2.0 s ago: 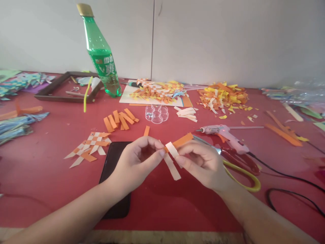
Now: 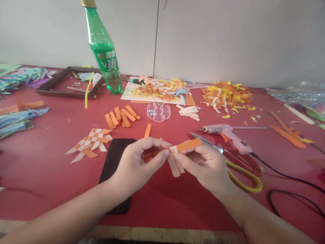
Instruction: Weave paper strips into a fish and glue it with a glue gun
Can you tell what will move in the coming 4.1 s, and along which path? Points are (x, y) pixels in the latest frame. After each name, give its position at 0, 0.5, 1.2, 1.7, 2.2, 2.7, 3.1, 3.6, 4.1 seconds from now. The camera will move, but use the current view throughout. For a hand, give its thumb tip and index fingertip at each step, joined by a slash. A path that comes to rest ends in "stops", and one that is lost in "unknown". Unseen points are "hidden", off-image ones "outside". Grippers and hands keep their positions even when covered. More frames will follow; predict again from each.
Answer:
long orange paper strip: (174, 149) (174, 150) (175, 154) (175, 143) (181, 141) (181, 142) (180, 142) (179, 142) (171, 152)
folded cream paper strip: (178, 160) (179, 161) (177, 163) (181, 153) (190, 150) (189, 150) (189, 150) (188, 152) (182, 160)
folded cream paper strip: (173, 166) (174, 167) (174, 169) (178, 158) (186, 156) (186, 157) (186, 157) (185, 158) (180, 167)
left hand: (170, 151)/(170, 150) (170, 153)/(170, 151) (174, 155)/(174, 156) (145, 138)/(146, 125) (134, 146)/(130, 136) (131, 146)/(130, 136) (131, 145)/(131, 135) (133, 142)/(132, 129) (173, 152)/(171, 154)
right hand: (175, 154)/(180, 157) (175, 156)/(182, 160) (175, 159)/(182, 162) (177, 148)/(180, 156) (185, 146)/(192, 158) (184, 146)/(192, 158) (184, 146)/(191, 158) (183, 147)/(187, 155) (174, 155)/(177, 163)

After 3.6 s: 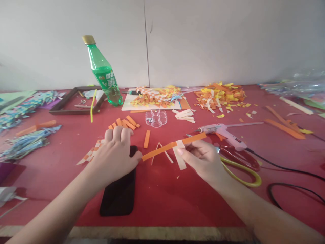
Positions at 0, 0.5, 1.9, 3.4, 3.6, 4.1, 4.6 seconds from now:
long orange paper strip: (173, 145) (167, 154) (163, 165) (162, 165) (159, 169) (159, 176) (155, 178)
folded cream paper strip: (182, 152) (177, 160) (178, 169) (176, 168) (173, 169) (172, 170) (168, 167)
folded cream paper strip: (180, 159) (176, 167) (177, 174) (175, 177) (170, 175) (173, 179) (168, 174)
V-shaped cream paper strip: (161, 149) (161, 149) (161, 149) (161, 149) (161, 149) (165, 143) (168, 142)
left hand: (134, 148)/(132, 137) (169, 154)/(168, 156) (170, 159)/(169, 163) (167, 157)/(168, 164) (166, 161)/(167, 167) (163, 165)/(158, 163) (154, 166)/(153, 171)
right hand: (177, 149)/(181, 156) (170, 156)/(173, 164) (168, 161)/(173, 167) (166, 164)/(174, 169) (171, 156)/(174, 165) (181, 151)/(169, 149) (172, 174)/(165, 169)

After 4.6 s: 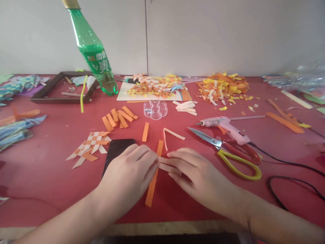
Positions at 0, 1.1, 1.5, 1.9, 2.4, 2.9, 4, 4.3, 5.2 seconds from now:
long orange paper strip: (155, 174) (162, 179) (162, 178) (163, 180) (165, 160) (164, 164) (165, 179) (164, 185) (164, 170)
folded cream paper strip: (169, 162) (166, 163) (167, 163) (168, 165) (174, 149) (170, 153) (171, 172) (175, 183) (173, 168)
folded cream paper strip: (170, 169) (166, 169) (168, 169) (169, 172) (178, 158) (169, 158) (173, 179) (176, 191) (172, 174)
left hand: (154, 161)/(153, 166) (159, 174)/(161, 163) (158, 173)/(159, 165) (157, 173)/(163, 164) (168, 153)/(162, 144) (143, 156)/(160, 150) (149, 181)/(165, 193) (155, 189)/(170, 189) (155, 183)/(166, 175)
right hand: (173, 169)/(165, 164) (173, 171)/(165, 167) (176, 167)/(167, 160) (177, 168)/(167, 165) (182, 150)/(178, 142) (184, 163)/(173, 165) (183, 171)/(169, 169) (184, 180)/(168, 176) (174, 173)/(171, 170)

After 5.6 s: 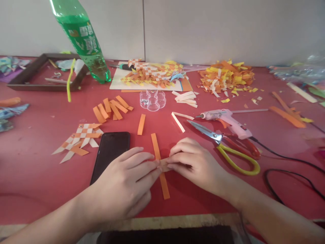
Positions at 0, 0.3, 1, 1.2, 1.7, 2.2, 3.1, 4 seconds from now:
long orange paper strip: (160, 165) (160, 166) (160, 166) (160, 166) (160, 165) (160, 166) (164, 171) (164, 174)
folded cream paper strip: (167, 162) (166, 162) (165, 162) (167, 161) (168, 161) (168, 161) (169, 159) (178, 156)
folded cream paper strip: (167, 168) (167, 168) (168, 168) (168, 168) (169, 167) (169, 168) (166, 167) (178, 164)
left hand: (150, 183)/(164, 170) (149, 182)/(165, 169) (148, 183)/(167, 166) (150, 184)/(167, 170) (146, 184)/(165, 171) (138, 185)/(168, 169) (150, 168)/(165, 165) (166, 157)/(157, 142)
right hand: (168, 163)/(167, 166) (168, 162)/(168, 165) (170, 163)/(169, 166) (173, 161)/(174, 164) (175, 161)/(174, 164) (175, 161)/(173, 163) (174, 167)/(171, 167) (188, 144)/(181, 145)

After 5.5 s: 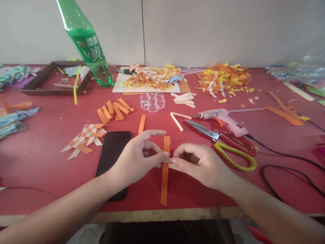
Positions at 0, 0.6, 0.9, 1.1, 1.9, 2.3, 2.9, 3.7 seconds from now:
long orange paper strip: (166, 169) (163, 160) (162, 155) (161, 154) (156, 156) (154, 151) (156, 148) (166, 142)
folded cream paper strip: (174, 161) (176, 156) (176, 156) (176, 157) (174, 153) (175, 145) (168, 138) (174, 131)
folded cream paper strip: (175, 167) (180, 167) (176, 167) (176, 166) (175, 164) (173, 152) (170, 144) (178, 137)
left hand: (171, 153)/(165, 136) (171, 157)/(165, 137) (169, 150)/(163, 136) (169, 149)/(164, 137) (167, 144)/(164, 152) (163, 142)/(162, 142) (146, 149)/(162, 145) (154, 153)/(167, 137)
right hand: (171, 159)/(174, 163) (174, 152)/(175, 160) (174, 153)/(176, 161) (175, 154)/(177, 163) (175, 154)/(178, 162) (188, 146)/(191, 145) (195, 148)/(185, 150) (184, 161)/(173, 159)

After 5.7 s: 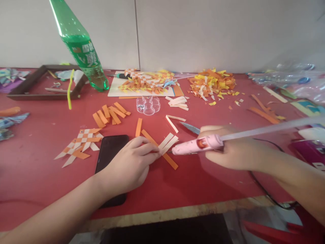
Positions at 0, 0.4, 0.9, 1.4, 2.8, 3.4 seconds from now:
pink hot glue gun: (202, 144) (192, 144) (190, 144) (191, 143) (192, 132) hidden
right hand: (209, 148)/(214, 148) (203, 146)/(205, 152) (202, 145)/(203, 152) (204, 145)/(195, 152) (208, 134)/(202, 137) unknown

